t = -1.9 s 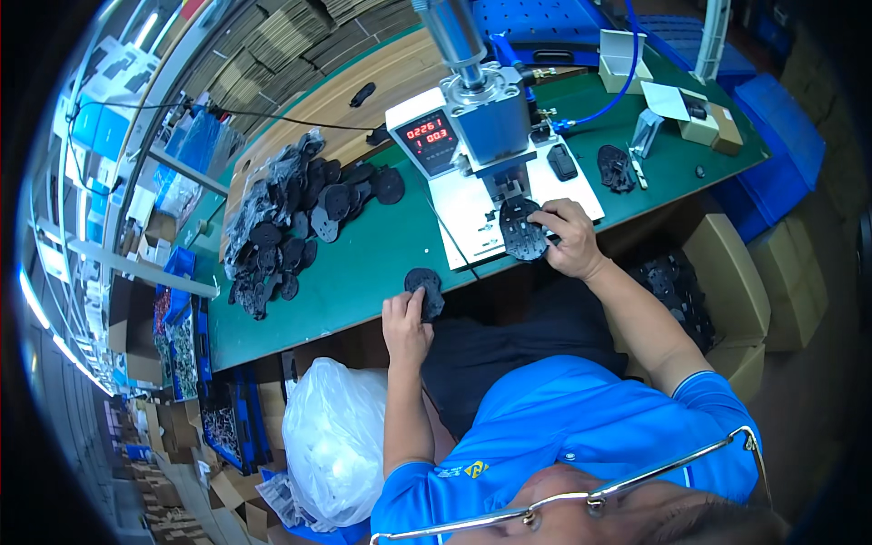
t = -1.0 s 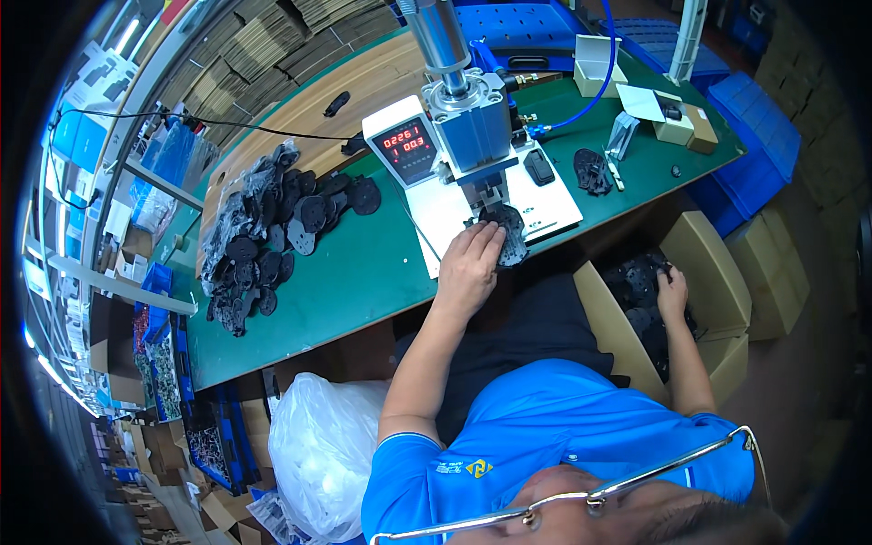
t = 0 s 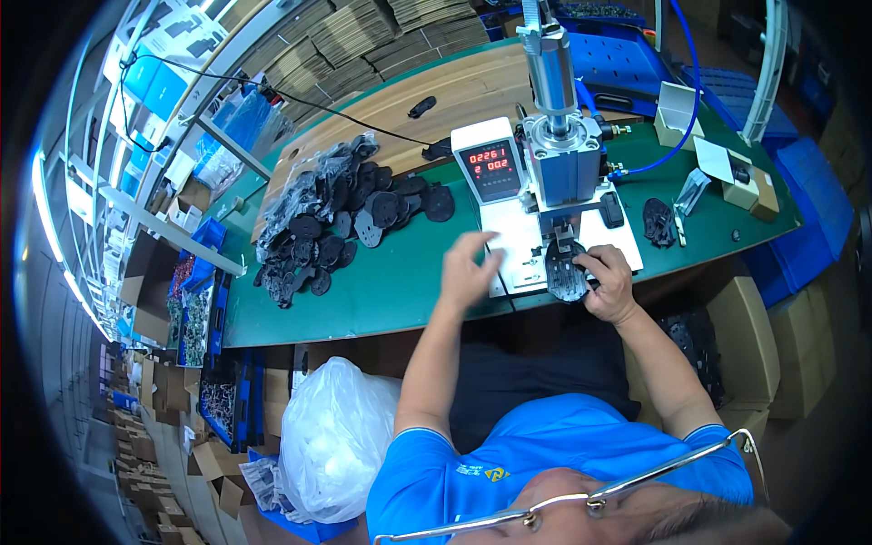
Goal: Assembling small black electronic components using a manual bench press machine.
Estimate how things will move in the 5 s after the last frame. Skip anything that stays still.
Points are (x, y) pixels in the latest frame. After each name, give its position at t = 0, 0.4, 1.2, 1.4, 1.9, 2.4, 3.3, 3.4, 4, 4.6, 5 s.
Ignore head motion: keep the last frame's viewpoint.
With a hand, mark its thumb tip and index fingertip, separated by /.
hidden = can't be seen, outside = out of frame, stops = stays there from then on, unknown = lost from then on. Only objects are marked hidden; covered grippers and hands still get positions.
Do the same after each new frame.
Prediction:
black oval plastic part: (565, 270) (563, 270) (566, 266) (559, 266) (607, 260) (693, 325) hidden hidden hidden hidden hidden
black oval plastic part: (437, 203) (433, 202) (428, 268) (455, 288) (552, 289) (567, 269) stops
black oval plastic part: hidden hidden hidden hidden hidden hidden hidden hidden (419, 253) (471, 294) (485, 288)
left hand: (501, 259)/(493, 233) (451, 211)/(431, 202) (436, 284)/(426, 261) (449, 290)/(449, 271) (524, 292)/(542, 275) (538, 287)/(559, 261) (513, 281)/(526, 251) (438, 240)/(435, 210) (425, 262)/(414, 253) (469, 301)/(457, 282) (486, 297)/(474, 278)
right hand: (582, 280)/(579, 260) (580, 279)/(578, 259) (584, 277)/(577, 257) (579, 275)/(574, 257) (605, 272)/(611, 255) (692, 332)/(707, 310) (584, 282)/(579, 262) stops

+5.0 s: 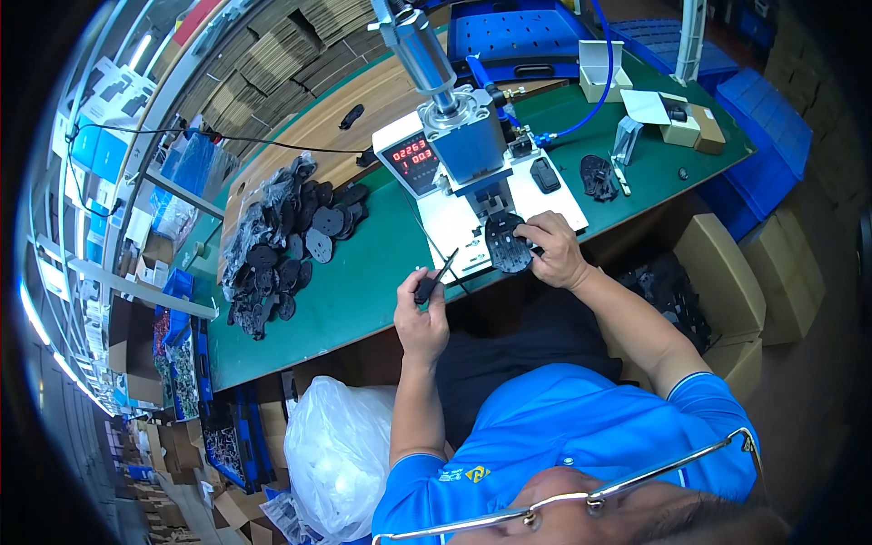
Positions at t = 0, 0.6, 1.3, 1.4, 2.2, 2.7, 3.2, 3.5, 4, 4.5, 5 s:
black oval plastic part: (507, 241) (572, 247) hidden hidden hidden hidden hidden hidden hidden hidden hidden
black oval plastic part: (435, 277) (499, 245) (509, 240) (509, 239) (511, 242) (511, 245) (509, 241) (507, 243) (557, 239) (665, 277) hidden
black oval plastic part: (328, 221) (328, 221) (328, 221) (328, 221) (324, 222) (340, 231) (393, 262) (424, 271) (490, 247) (510, 239) (507, 237)
left hand: (438, 285)/(422, 269) (490, 273)/(498, 244) (510, 262)/(513, 241) (509, 262)/(513, 240) (357, 228)/(341, 207) (338, 245)/(340, 243) (379, 272)/(370, 259) (420, 277)/(409, 261) (492, 277)/(502, 254) (509, 264)/(517, 245) (511, 264)/(516, 244)
right hand: (529, 249)/(521, 232) (579, 249)/(580, 233) (626, 259)/(625, 228) (592, 251)/(585, 224) (529, 250)/(524, 231) (529, 251)/(526, 233) (530, 248)/(521, 233) (528, 248)/(520, 233) (564, 251)/(564, 231) (663, 289)/(670, 273) (601, 257)/(599, 234)

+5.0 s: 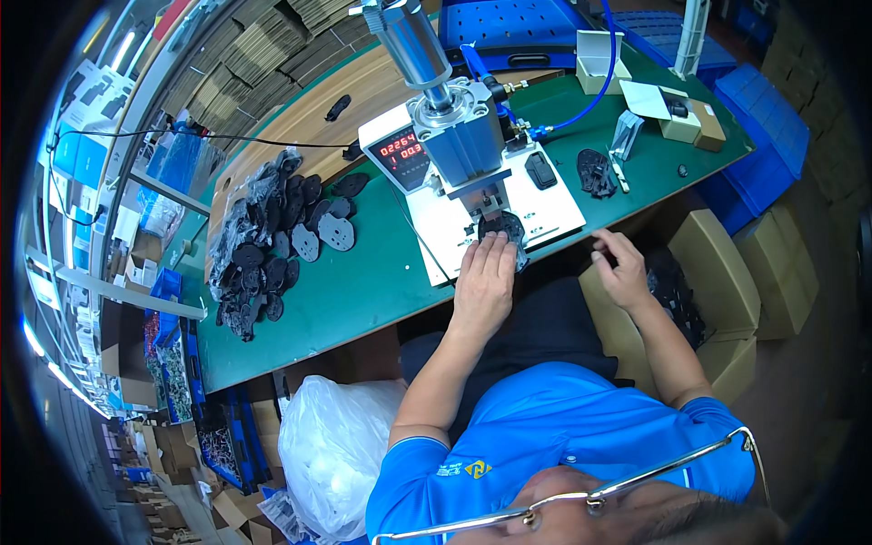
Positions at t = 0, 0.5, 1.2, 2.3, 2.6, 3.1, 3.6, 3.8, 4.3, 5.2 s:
black oval plastic part: (503, 240) (505, 243) (503, 241) (504, 239) (509, 235) (631, 261) (634, 274) stops
black oval plastic part: (337, 232) (337, 232) (333, 233) (426, 285) (451, 278) (502, 242) stops
left hand: (505, 263)/(510, 243) (520, 277)/(514, 244) (341, 230)/(314, 233) (423, 294)/(422, 279) (438, 300)/(450, 275) (486, 266)/(500, 240) stops
right hand: (597, 255)/(595, 232) (532, 251)/(517, 230) (527, 245)/(518, 230) (529, 246)/(517, 231) (524, 243)/(517, 227) (634, 270)/(636, 253) (635, 260)/(638, 230) (577, 248)/(568, 222) (527, 247)/(516, 227) (527, 246)/(515, 227)

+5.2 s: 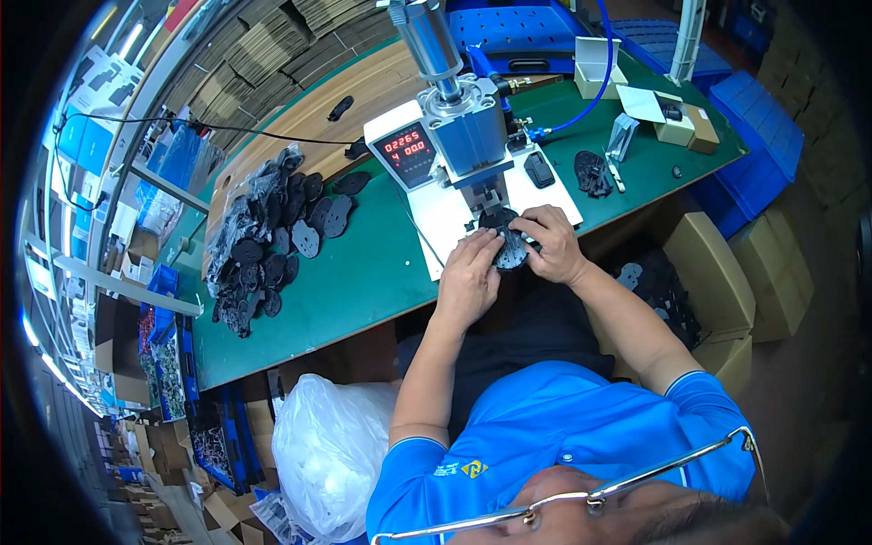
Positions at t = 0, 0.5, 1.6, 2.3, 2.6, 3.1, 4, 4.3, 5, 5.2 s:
black oval plastic part: (503, 238) (503, 237) (504, 236) (522, 260) (620, 289) (687, 317) (694, 318) hidden hidden hidden
left hand: (490, 266)/(500, 238) (486, 268)/(497, 241) (492, 214)/(479, 215) (399, 256)/(401, 255) (377, 254)/(392, 251) (368, 261)/(382, 255) (366, 264)/(377, 259) (401, 256)/(405, 255) (383, 158)/(369, 141) (410, 132)/(405, 112)
right hand: (526, 244)/(515, 224) (526, 244)/(516, 224) (526, 242)/(517, 222) (541, 267)/(537, 250) (630, 297)/(628, 283) (687, 313)/(689, 314) (678, 314)/(683, 306) (637, 246)/(637, 237) (597, 181)/(594, 184) (607, 194)/(608, 189)

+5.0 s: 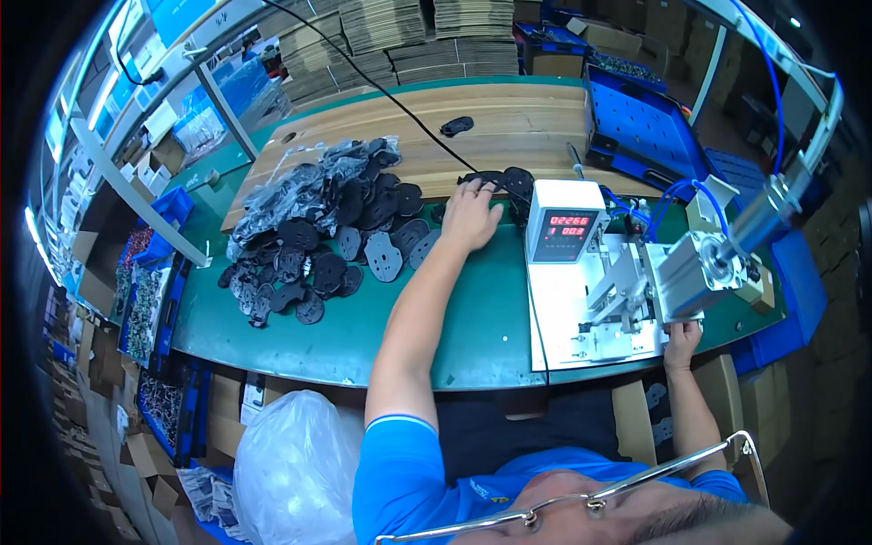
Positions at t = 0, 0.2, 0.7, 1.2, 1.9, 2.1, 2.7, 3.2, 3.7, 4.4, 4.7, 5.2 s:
black oval plastic part: hidden hidden hidden hidden hidden hidden hidden hidden (453, 290) (477, 349) (473, 368) (590, 364)
black oval plastic part: hidden hidden hidden hidden (444, 228) (440, 248) (432, 275) (465, 296) (458, 312) stops
black oval plastic part: hidden hidden (542, 189) (503, 203) (479, 219) (488, 240) stops
left hand: (498, 207)/(489, 181) (530, 191)/(530, 168) (532, 194)/(532, 180) (496, 208)/(487, 194) (443, 236)/(444, 216) (454, 259)/(453, 248) (444, 296)/(428, 264) (463, 317)/(465, 296) (452, 305)/(451, 287) (487, 384)/(477, 350) (464, 387)/(469, 376) (562, 375)/(590, 361)
right hand: (674, 313)/(670, 313) (675, 325)/(676, 319) (672, 340)/(678, 329) (673, 327)/(681, 316) (654, 314)/(655, 313) (658, 313)/(657, 311) (649, 313)/(650, 308) (656, 310)/(654, 306) (655, 307)/(654, 304) (659, 309)/(658, 306) (645, 328)/(645, 321) (626, 342)/(627, 325)

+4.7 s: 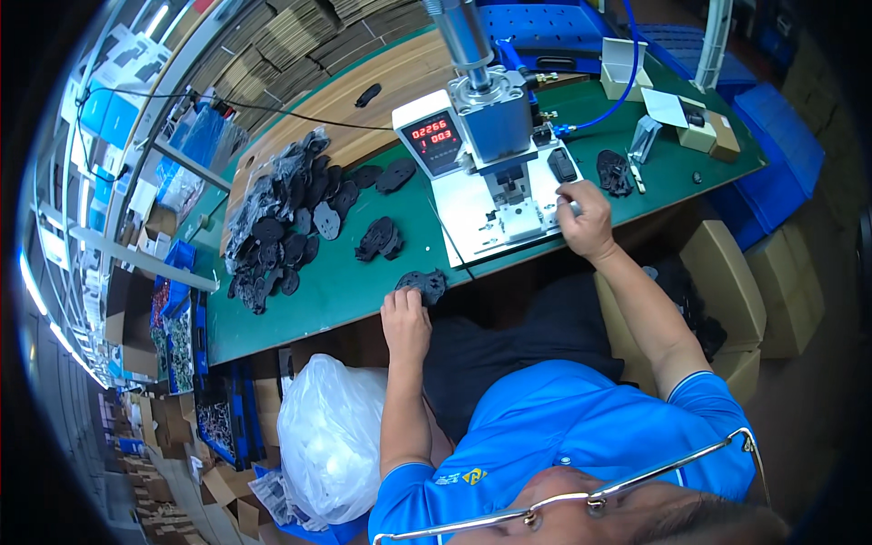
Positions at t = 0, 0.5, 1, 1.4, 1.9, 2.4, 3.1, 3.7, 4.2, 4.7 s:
black oval plastic part: (421, 286) (507, 248) (526, 226) stops
black oval plastic part: (381, 233) (381, 233) (381, 233) (381, 233) (390, 233) (380, 239) (424, 263) (427, 274) stops
left hand: (420, 306)/(418, 293) (486, 266)/(500, 244) (510, 244)/(521, 220) (512, 248)/(522, 220) (391, 255)/(382, 220) (378, 257)/(370, 246) (450, 290)/(434, 277) (436, 302)/(429, 272) (428, 291)/(425, 268) (428, 289)/(427, 269)
right hand: (565, 199)/(561, 193) (549, 219)/(546, 202) (553, 221)/(546, 199) (550, 240)/(534, 214) stops

